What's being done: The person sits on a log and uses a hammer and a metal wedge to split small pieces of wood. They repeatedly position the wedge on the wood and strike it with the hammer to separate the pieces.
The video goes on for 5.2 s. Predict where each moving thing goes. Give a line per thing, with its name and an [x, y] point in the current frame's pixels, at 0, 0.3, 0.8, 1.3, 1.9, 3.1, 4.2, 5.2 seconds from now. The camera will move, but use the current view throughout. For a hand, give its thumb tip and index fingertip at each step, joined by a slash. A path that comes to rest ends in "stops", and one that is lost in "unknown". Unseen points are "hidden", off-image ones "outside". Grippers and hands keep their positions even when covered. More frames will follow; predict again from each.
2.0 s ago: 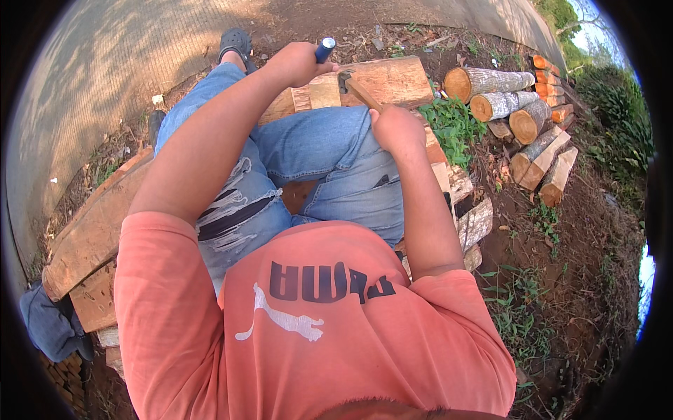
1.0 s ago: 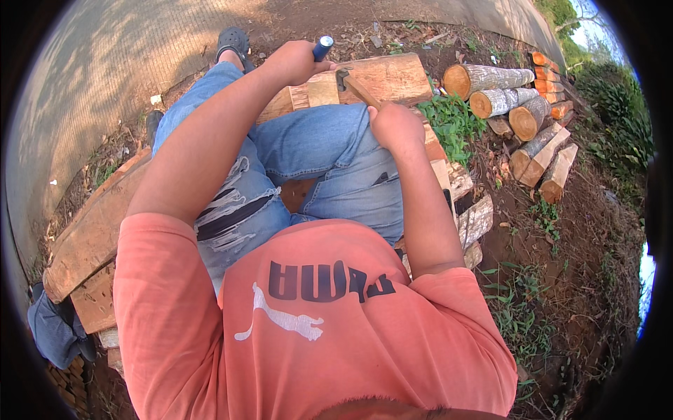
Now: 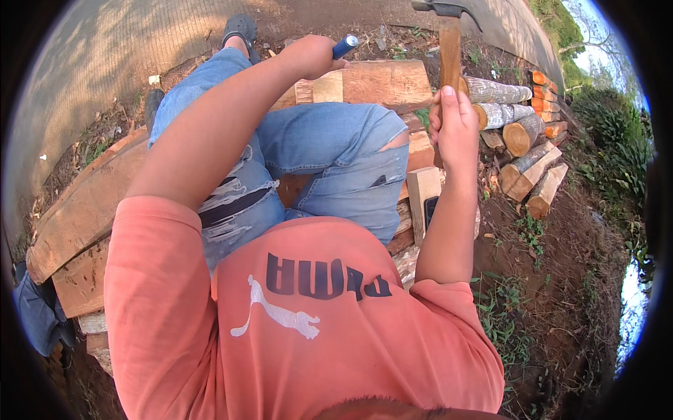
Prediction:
claw hammer with wooden handle: [450, 50] [411, 54] [420, 63] [453, 52] [413, 58] [479, 63] [482, 82] [492, 61]
right hand: [443, 89]/[432, 106] [421, 96]/[424, 104] [427, 104]/[424, 118] [429, 100]/[427, 105] [428, 98]/[429, 114] [444, 98]/[436, 109] [441, 96]/[426, 102] [447, 105]/[442, 106]

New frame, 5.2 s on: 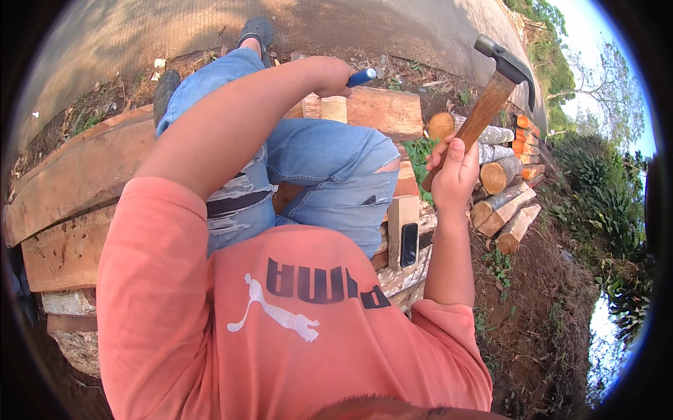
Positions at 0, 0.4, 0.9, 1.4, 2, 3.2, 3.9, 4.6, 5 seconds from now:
claw hammer with wooden handle: [488, 105] [469, 112] [430, 98] [496, 128] [496, 106] [407, 99] [426, 89] [417, 89] [439, 101]
left hand: [350, 97]/[343, 87] [351, 97]/[344, 87] [350, 95]/[342, 86] [350, 95]/[340, 86] [347, 97]/[337, 88] [346, 92]/[326, 83] [348, 97]/[333, 89] stops
right hand: [443, 138]/[438, 139] [429, 134]/[426, 140] [437, 136]/[432, 140] [455, 134]/[443, 137] [456, 128]/[445, 138] [426, 134]/[431, 135] [426, 133]/[435, 132] [431, 130]/[439, 131] [430, 140]/[431, 138]

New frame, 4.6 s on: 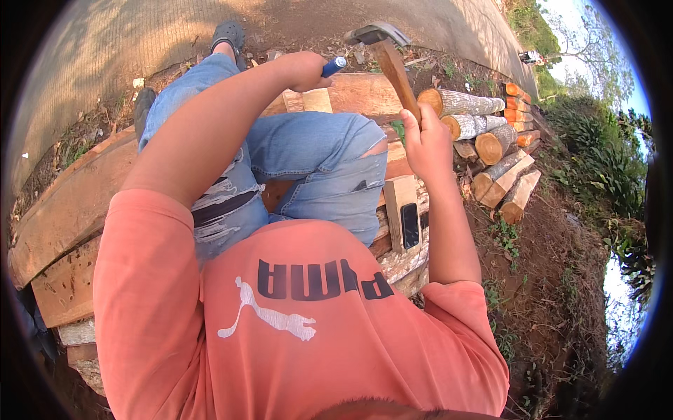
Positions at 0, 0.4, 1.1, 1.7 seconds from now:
claw hammer with wooden handle: [393, 69] [417, 78] [440, 72] [424, 71]

